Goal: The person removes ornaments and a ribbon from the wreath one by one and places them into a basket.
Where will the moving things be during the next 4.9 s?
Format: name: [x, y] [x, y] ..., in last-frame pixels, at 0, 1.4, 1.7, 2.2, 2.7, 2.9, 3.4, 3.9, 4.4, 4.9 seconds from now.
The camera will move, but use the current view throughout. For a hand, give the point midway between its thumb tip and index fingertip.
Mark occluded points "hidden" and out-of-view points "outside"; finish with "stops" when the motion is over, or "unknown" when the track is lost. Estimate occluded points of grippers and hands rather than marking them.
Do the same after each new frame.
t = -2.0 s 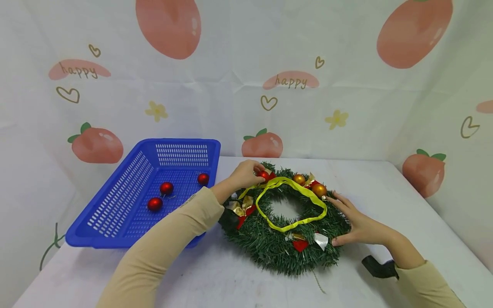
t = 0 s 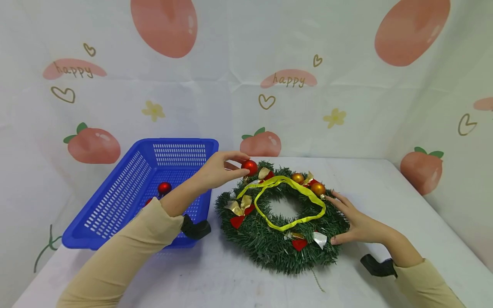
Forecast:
red ball ornament: [249, 168] [197, 158] [182, 155] [169, 160] [164, 161] [161, 163] [161, 165] [150, 194] stops
left hand: [247, 166] [191, 155] [176, 151] [164, 157] [157, 159] [155, 160] [154, 163] [154, 164] [178, 159] [230, 174]

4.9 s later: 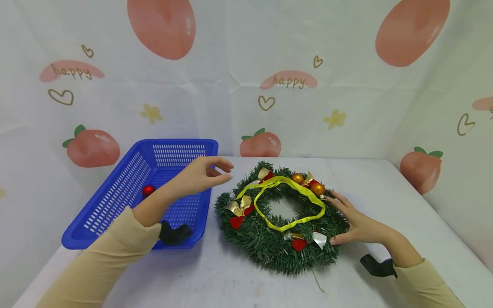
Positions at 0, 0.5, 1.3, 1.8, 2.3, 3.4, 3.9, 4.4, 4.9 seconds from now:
gold ball ornament: [318, 189] [318, 189] [318, 189] [318, 189] [318, 189] [314, 186] [303, 187] [285, 183] [277, 184]
left hand: [229, 174] [270, 188] [311, 188] [318, 187] [318, 190] [312, 187] [302, 189] [285, 185] [274, 184]

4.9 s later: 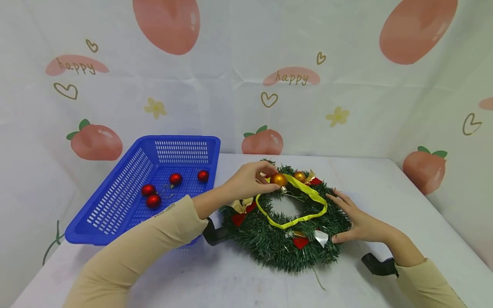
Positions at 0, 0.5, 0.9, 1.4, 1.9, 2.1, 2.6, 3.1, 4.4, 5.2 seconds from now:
gold ball ornament: [279, 181] [263, 176] [245, 167] [220, 159] [198, 152] [190, 150] [178, 151] [172, 156] [167, 168] [193, 214]
left hand: [276, 182] [259, 177] [241, 169] [217, 160] [192, 151] [185, 149] [173, 150] [166, 156] [161, 166] [183, 158]

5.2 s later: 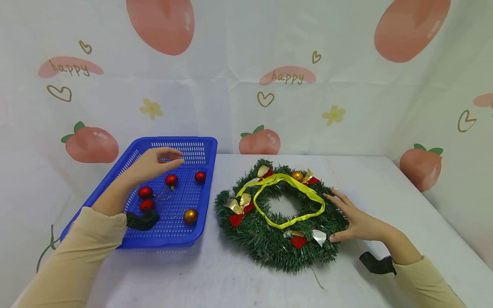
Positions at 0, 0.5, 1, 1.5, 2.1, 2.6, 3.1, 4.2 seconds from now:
left hand: [179, 160] [214, 167] [251, 175] [280, 173] [301, 169] [306, 169] [299, 176] [299, 177]

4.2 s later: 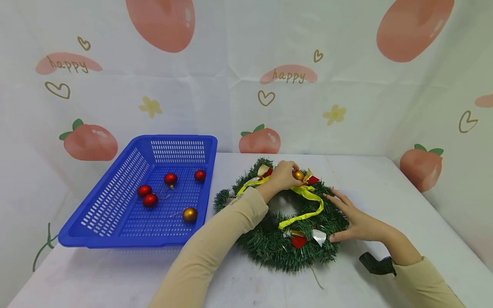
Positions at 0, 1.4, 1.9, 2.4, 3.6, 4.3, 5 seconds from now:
gold ball ornament: [298, 175] [295, 170] [288, 177] [278, 178] [252, 176] [226, 162] [198, 155]
left hand: [299, 177] [296, 172] [289, 178] [280, 181] [252, 177] [225, 164] [196, 155]

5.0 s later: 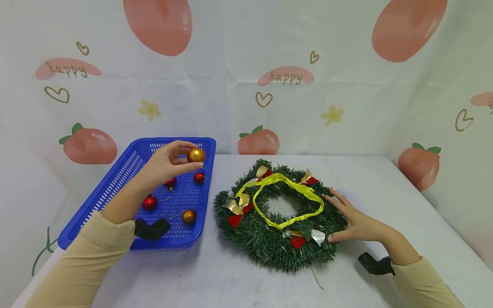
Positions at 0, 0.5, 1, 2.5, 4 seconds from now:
gold ball ornament: [196, 157] [174, 155] [164, 159] [177, 189] [177, 189]
left hand: [194, 156] [173, 155] [163, 159] [167, 156] [271, 172]

